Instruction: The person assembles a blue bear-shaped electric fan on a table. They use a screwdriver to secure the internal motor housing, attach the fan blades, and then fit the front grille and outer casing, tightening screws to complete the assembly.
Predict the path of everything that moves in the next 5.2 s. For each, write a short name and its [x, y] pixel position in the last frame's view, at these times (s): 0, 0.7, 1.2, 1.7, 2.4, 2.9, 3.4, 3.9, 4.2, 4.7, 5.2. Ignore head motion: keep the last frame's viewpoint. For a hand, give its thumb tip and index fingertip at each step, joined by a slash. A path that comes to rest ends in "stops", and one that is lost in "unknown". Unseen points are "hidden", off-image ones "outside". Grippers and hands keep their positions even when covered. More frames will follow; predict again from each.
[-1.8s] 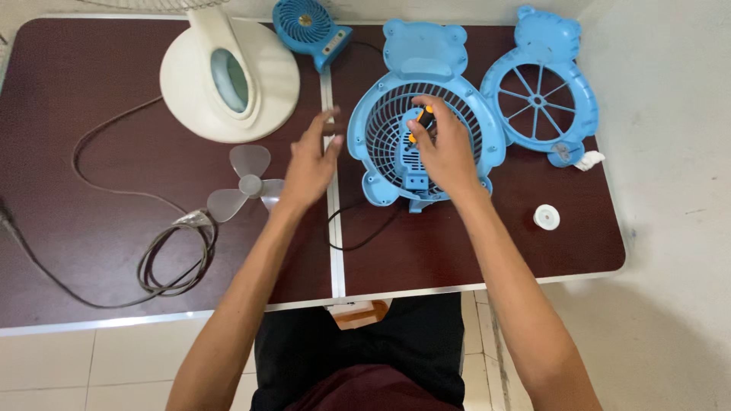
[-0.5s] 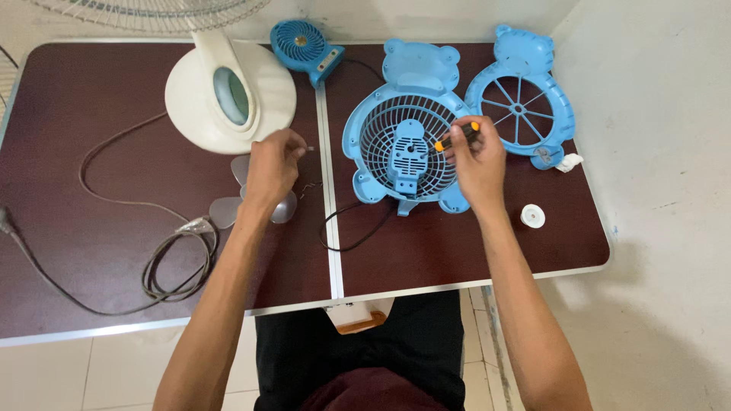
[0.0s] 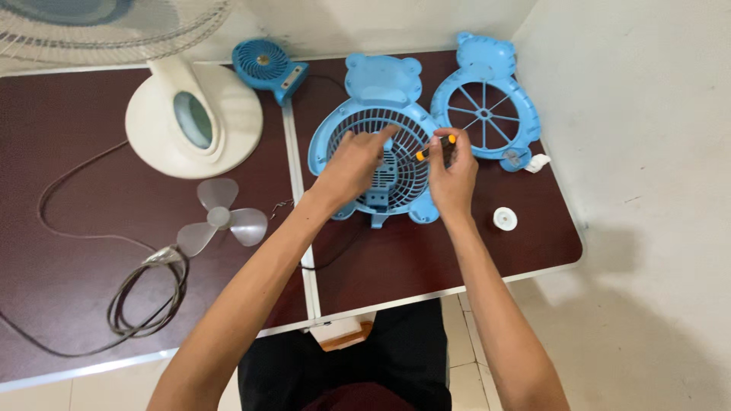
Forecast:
orange and black screwdriver: [435, 148] [433, 147] [411, 140] [406, 144] [404, 147] [398, 149] [400, 152] [404, 151] [401, 153] stops
left hand: [375, 164]/[396, 125] [382, 168]/[415, 121] [371, 166]/[374, 157] [378, 183]/[377, 158] [377, 184]/[377, 157] [371, 189]/[380, 155] [372, 189]/[380, 156] [373, 188]/[380, 154] [372, 189]/[374, 140] [371, 187]/[377, 147] [371, 187]/[377, 147]
right hand: [433, 138]/[435, 134] [431, 138]/[432, 135] [401, 135]/[408, 129] [395, 140]/[403, 132] [390, 146]/[399, 136] [390, 153]/[389, 131] [393, 147]/[394, 129] [391, 158]/[399, 128] [397, 148]/[396, 119] [395, 159]/[393, 144] [390, 153]/[394, 135]

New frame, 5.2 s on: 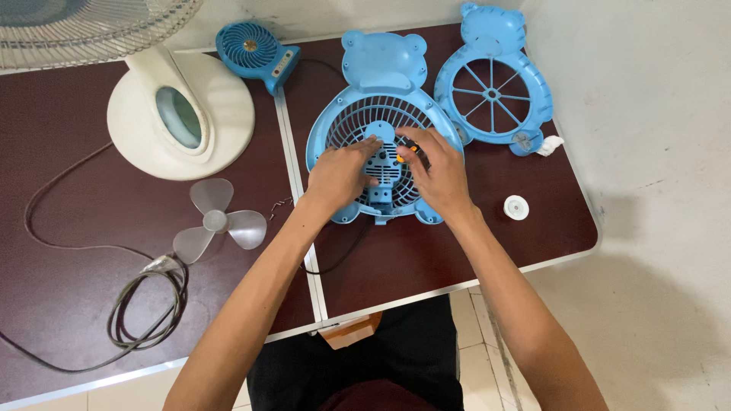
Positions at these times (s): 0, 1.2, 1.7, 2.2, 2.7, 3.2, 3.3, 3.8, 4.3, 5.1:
right hand: [395, 150]/[398, 130] [396, 152]/[400, 131] [396, 155]/[405, 121] [401, 147]/[415, 136] [398, 147]/[397, 131] [409, 142]/[399, 124] [403, 146]/[400, 129] [410, 142]/[399, 119] [398, 154]/[401, 118] [395, 147]/[394, 132]

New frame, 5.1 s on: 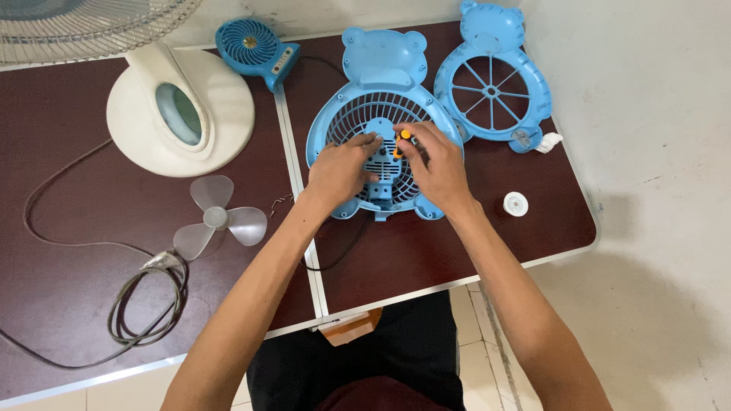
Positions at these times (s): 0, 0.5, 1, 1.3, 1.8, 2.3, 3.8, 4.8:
right hand: [395, 143]/[394, 127] [407, 137]/[401, 119] [401, 144]/[413, 115] [405, 137]/[394, 116] [395, 143]/[401, 127] [395, 138]/[391, 122] [402, 143]/[390, 125] [395, 139]/[409, 124]

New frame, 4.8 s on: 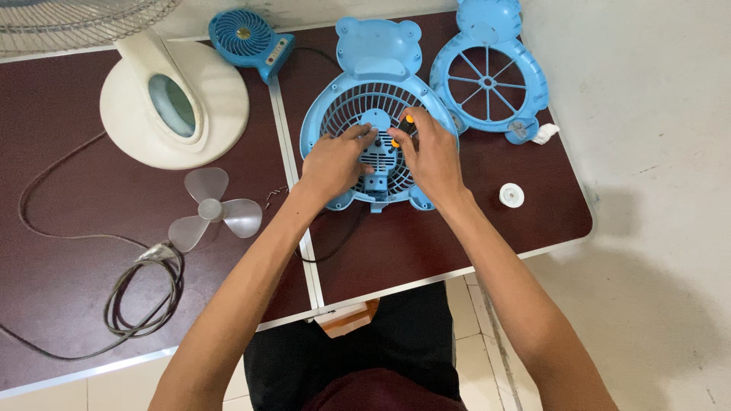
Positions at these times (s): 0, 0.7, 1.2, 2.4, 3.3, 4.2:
orange and black screwdriver: [403, 130] [402, 132] [288, 177] [261, 190] [287, 170] [333, 155]
left hand: [370, 173]/[376, 131] [343, 137]/[348, 106] [243, 187]/[241, 166] [237, 208]/[241, 203] [253, 209]/[251, 201] [269, 208]/[262, 201]
right hand: [390, 132]/[404, 117] [393, 129]/[397, 117] [280, 186]/[285, 173] [253, 197]/[256, 185] [280, 175]/[284, 162] [326, 151]/[332, 143]

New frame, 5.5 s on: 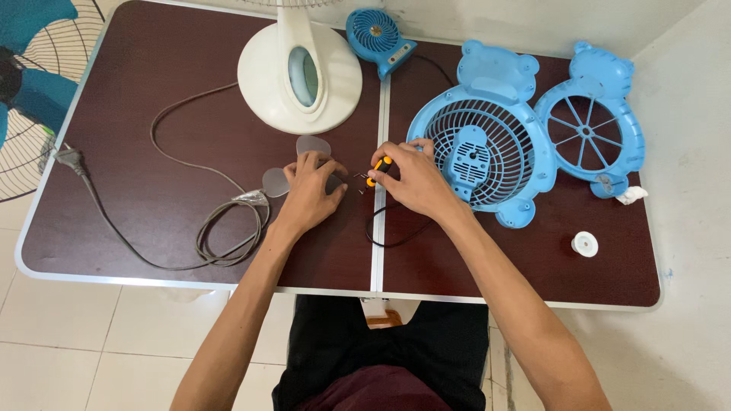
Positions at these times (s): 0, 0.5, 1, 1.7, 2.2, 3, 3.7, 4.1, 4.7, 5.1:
orange and black screwdriver: [378, 171] [381, 176] [379, 174] [391, 165] [499, 135] [522, 144] [507, 141] [495, 146] [509, 151] [535, 155]
blue bear-shaped rear fan casing with motor housing: [482, 145] [482, 145] [482, 145] [482, 145] [482, 145] [470, 179] [462, 174] [459, 172] [468, 178] [484, 184]
left hand: [345, 191]/[344, 175] [350, 195]/[352, 179] [349, 192]/[350, 178] [350, 180]/[357, 169] [411, 141]/[419, 124] [409, 179]/[414, 132] [449, 150]/[463, 136] [434, 155]/[446, 141] [428, 135]/[440, 124] [432, 145]/[445, 137]
right hand: [372, 177]/[376, 167] [371, 181]/[377, 171] [372, 181]/[376, 169] [383, 171]/[390, 161] [490, 137]/[499, 127] [516, 142]/[524, 136] [500, 139]/[507, 133] [487, 149]/[495, 140] [502, 154]/[510, 144] [527, 155]/[536, 147]

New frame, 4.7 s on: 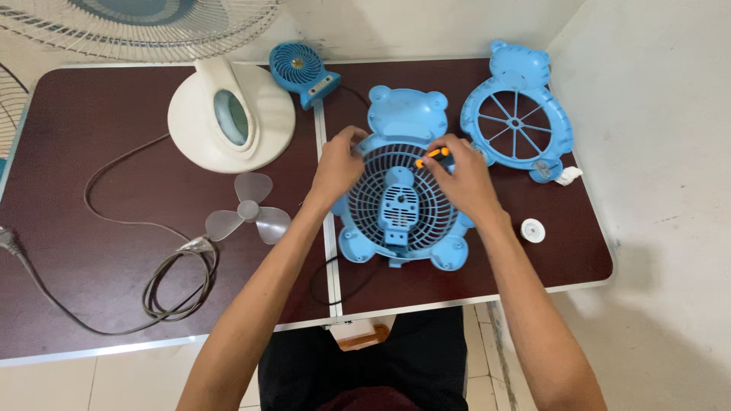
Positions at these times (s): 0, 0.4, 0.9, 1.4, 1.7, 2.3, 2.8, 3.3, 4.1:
orange and black screwdriver: [431, 158] [456, 157] [468, 158] [478, 164] [473, 164] [465, 164] [434, 165] [430, 154] [434, 155]
blue bear-shaped rear fan casing with motor housing: [403, 187] [422, 190] [434, 190] [440, 190] [438, 191] [424, 192] [399, 194] [394, 192] [392, 192]
left hand: [357, 153]/[367, 140] [364, 161]/[376, 151] [360, 184]/[370, 167] [368, 184]/[370, 157] [373, 182]/[375, 171] [365, 136]/[363, 133] [391, 167]/[403, 155] [384, 175]/[390, 172] [386, 174]/[395, 175]
right hand: [424, 161]/[431, 151] [449, 159]/[456, 150] [460, 157]/[468, 150] [471, 164]/[480, 157] [465, 162]/[473, 156] [459, 162]/[467, 154] [427, 165]/[432, 158] [423, 152]/[430, 147] [427, 153]/[432, 149]

